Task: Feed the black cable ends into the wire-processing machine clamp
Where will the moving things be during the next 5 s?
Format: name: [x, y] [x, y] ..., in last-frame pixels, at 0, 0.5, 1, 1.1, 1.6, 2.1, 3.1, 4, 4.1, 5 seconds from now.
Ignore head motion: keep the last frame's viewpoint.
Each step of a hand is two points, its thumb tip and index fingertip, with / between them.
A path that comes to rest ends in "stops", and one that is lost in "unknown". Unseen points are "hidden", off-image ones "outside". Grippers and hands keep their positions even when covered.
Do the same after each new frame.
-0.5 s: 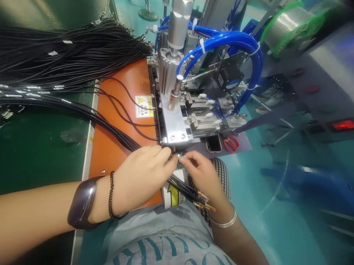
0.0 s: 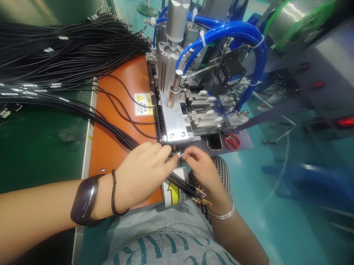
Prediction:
bundle of black cables: [111, 127] [110, 128] [107, 128] [108, 129] [105, 133] [104, 125] [106, 129] [110, 127] [111, 127] [113, 128]
left hand: [162, 161]/[176, 157] [161, 164]/[178, 157] [159, 165]/[162, 169] [157, 168]/[161, 172] [157, 172]/[162, 171] [157, 163]/[163, 164] [162, 161]/[163, 164] [158, 163]/[171, 155] [159, 163]/[172, 156] [160, 162]/[175, 158]
right hand: [183, 155]/[184, 158] [182, 153]/[182, 156] [183, 151]/[182, 153] [183, 150]/[182, 154] [184, 153]/[185, 153] [184, 174]/[182, 177] [180, 162]/[179, 161] [182, 156]/[183, 162] [183, 157]/[182, 161] [185, 153]/[183, 154]

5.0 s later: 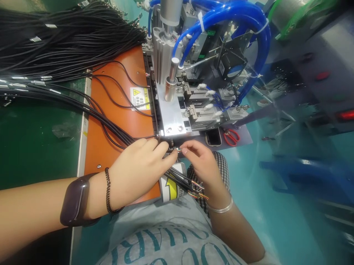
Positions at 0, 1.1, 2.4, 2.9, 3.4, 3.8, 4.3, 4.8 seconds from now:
bundle of black cables: [107, 123] [105, 125] [101, 131] [95, 127] [97, 122] [97, 125] [98, 123] [97, 122]
left hand: [157, 158]/[173, 153] [160, 160]/[175, 152] [154, 170]/[158, 171] [152, 169]/[158, 171] [157, 161]/[166, 158] [162, 159]/[169, 159] [157, 154]/[162, 158] [156, 155]/[161, 162]
right hand: [183, 149]/[181, 150] [181, 150]/[179, 146] [182, 145]/[182, 152] [191, 194]/[185, 201] [178, 165]/[174, 162] [172, 159]/[173, 158] [175, 161]/[175, 162] [173, 159]/[171, 157]

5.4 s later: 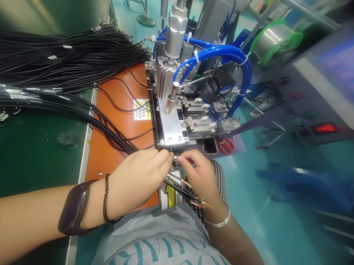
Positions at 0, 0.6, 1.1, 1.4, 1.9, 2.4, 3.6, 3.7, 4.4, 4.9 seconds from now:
bundle of black cables: [107, 132] [112, 133] [112, 134] [112, 133] [112, 134] [112, 134] [106, 134] [105, 134] [98, 130] [101, 134]
left hand: [159, 165]/[170, 159] [159, 166]/[167, 163] [159, 166]/[166, 166] [158, 167]/[167, 163] [159, 168]/[175, 161] [155, 165]/[159, 169] [155, 174]/[161, 165] [154, 174]/[161, 166] [152, 172]/[156, 171] [162, 170]/[167, 173]
right hand: [180, 157]/[180, 163] [181, 159]/[181, 163] [182, 156]/[181, 157] [181, 156]/[180, 160] [179, 156]/[180, 160] [181, 156]/[176, 154] [182, 196]/[173, 201] [182, 197]/[173, 203] [180, 176]/[166, 176] [179, 169]/[173, 166]

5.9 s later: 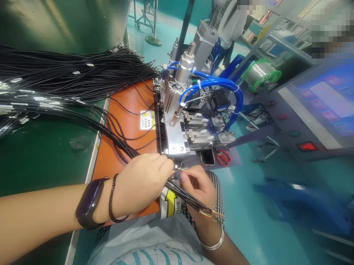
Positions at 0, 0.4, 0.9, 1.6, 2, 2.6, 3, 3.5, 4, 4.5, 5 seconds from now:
bundle of black cables: [113, 138] [115, 137] [116, 139] [119, 139] [120, 140] [122, 141] [121, 140] [119, 143] [117, 139] stops
left hand: [164, 170]/[164, 178] [165, 170]/[164, 177] [160, 175]/[171, 171] [163, 173]/[174, 169] [163, 175]/[175, 169] [162, 175]/[177, 168] [168, 173]/[172, 171] [159, 180]/[160, 182] [156, 175]/[160, 175] [165, 178]/[168, 181] [165, 172]/[166, 176]
right hand: [183, 174]/[180, 176] [184, 171]/[181, 171] [179, 170]/[175, 171] [181, 167]/[180, 171] [182, 165]/[180, 165] [181, 164]/[180, 168] [181, 164]/[177, 161] [181, 165]/[181, 167] [183, 194]/[180, 194] [177, 175]/[177, 174] [185, 170]/[184, 168]

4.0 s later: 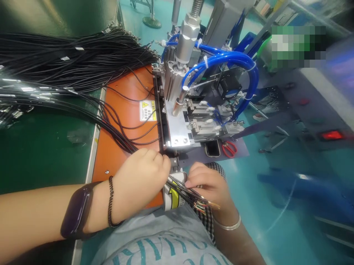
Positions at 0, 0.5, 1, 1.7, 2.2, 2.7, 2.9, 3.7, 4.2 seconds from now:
left hand: [157, 169]/[162, 168] [167, 171]/[170, 174] [167, 165]/[168, 170] [167, 168]/[168, 174] [167, 169]/[170, 172] [165, 166]/[176, 163] [167, 165]/[177, 163] [165, 167]/[178, 162] [161, 168]/[170, 167]
right hand: [187, 188]/[184, 188] [180, 168]/[180, 168] [189, 163]/[188, 161] [182, 163]/[178, 168] [181, 163]/[182, 165] [185, 160]/[185, 163] [185, 161]/[184, 164] [184, 157]/[183, 160] [184, 158]/[180, 154]

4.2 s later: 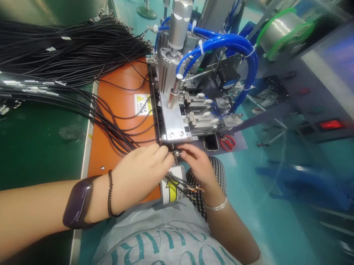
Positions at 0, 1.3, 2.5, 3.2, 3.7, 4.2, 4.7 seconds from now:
bundle of black cables: [111, 130] [103, 126] [101, 126] [103, 127] [104, 126] [110, 126] [112, 127]
left hand: [157, 163]/[166, 161] [151, 171]/[159, 163] [165, 161]/[165, 166] [163, 162]/[165, 169] [156, 166]/[173, 156] [158, 162]/[175, 156] [157, 161]/[177, 155]
right hand: [181, 153]/[177, 149] [179, 188]/[174, 185] [175, 173]/[170, 169] [181, 156]/[178, 161] [180, 155]/[182, 161] [182, 155]/[181, 157] [182, 152]/[181, 154]

